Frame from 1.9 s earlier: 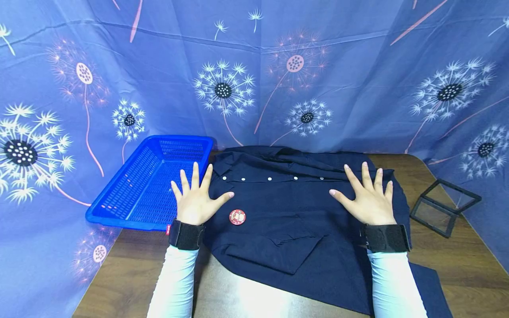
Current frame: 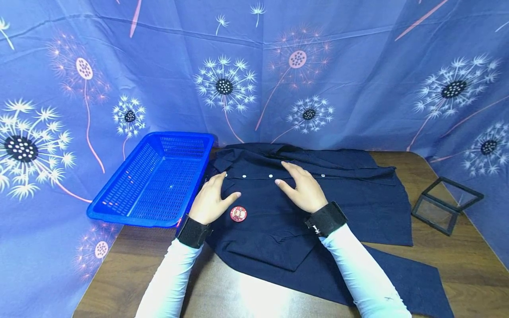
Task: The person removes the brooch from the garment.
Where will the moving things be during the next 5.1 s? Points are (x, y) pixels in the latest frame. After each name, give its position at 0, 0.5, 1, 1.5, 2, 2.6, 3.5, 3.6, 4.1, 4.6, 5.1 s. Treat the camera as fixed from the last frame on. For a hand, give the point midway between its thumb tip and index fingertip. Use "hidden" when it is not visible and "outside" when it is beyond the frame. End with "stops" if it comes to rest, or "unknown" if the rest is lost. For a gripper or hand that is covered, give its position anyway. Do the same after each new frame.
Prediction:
left hand: (236, 183) (236, 192) (235, 198) (235, 201) (236, 205) (237, 207) (239, 211) stops
right hand: (285, 172) (269, 180) (258, 187) (249, 195) (248, 200) (249, 204) (247, 208) stops

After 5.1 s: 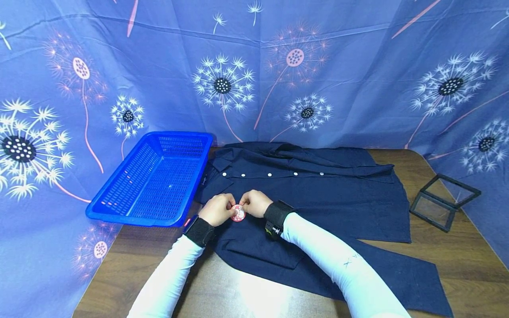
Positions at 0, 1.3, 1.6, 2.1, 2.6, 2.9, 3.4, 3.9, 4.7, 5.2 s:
right hand: (247, 210) (245, 208) (245, 207) (245, 207) (244, 208) (245, 208) (244, 210) (244, 213) (245, 221) (245, 224)

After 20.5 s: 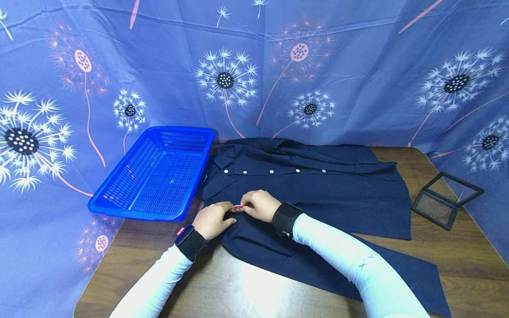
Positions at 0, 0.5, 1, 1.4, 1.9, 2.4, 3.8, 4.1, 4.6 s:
round red brooch: (238, 208) (238, 210) (240, 211) (239, 212) (240, 213) (246, 208) (305, 176) (311, 170) (308, 163)
right hand: (247, 210) (248, 210) (248, 210) (248, 211) (249, 212) (256, 208) (318, 178) (325, 172) (321, 164)

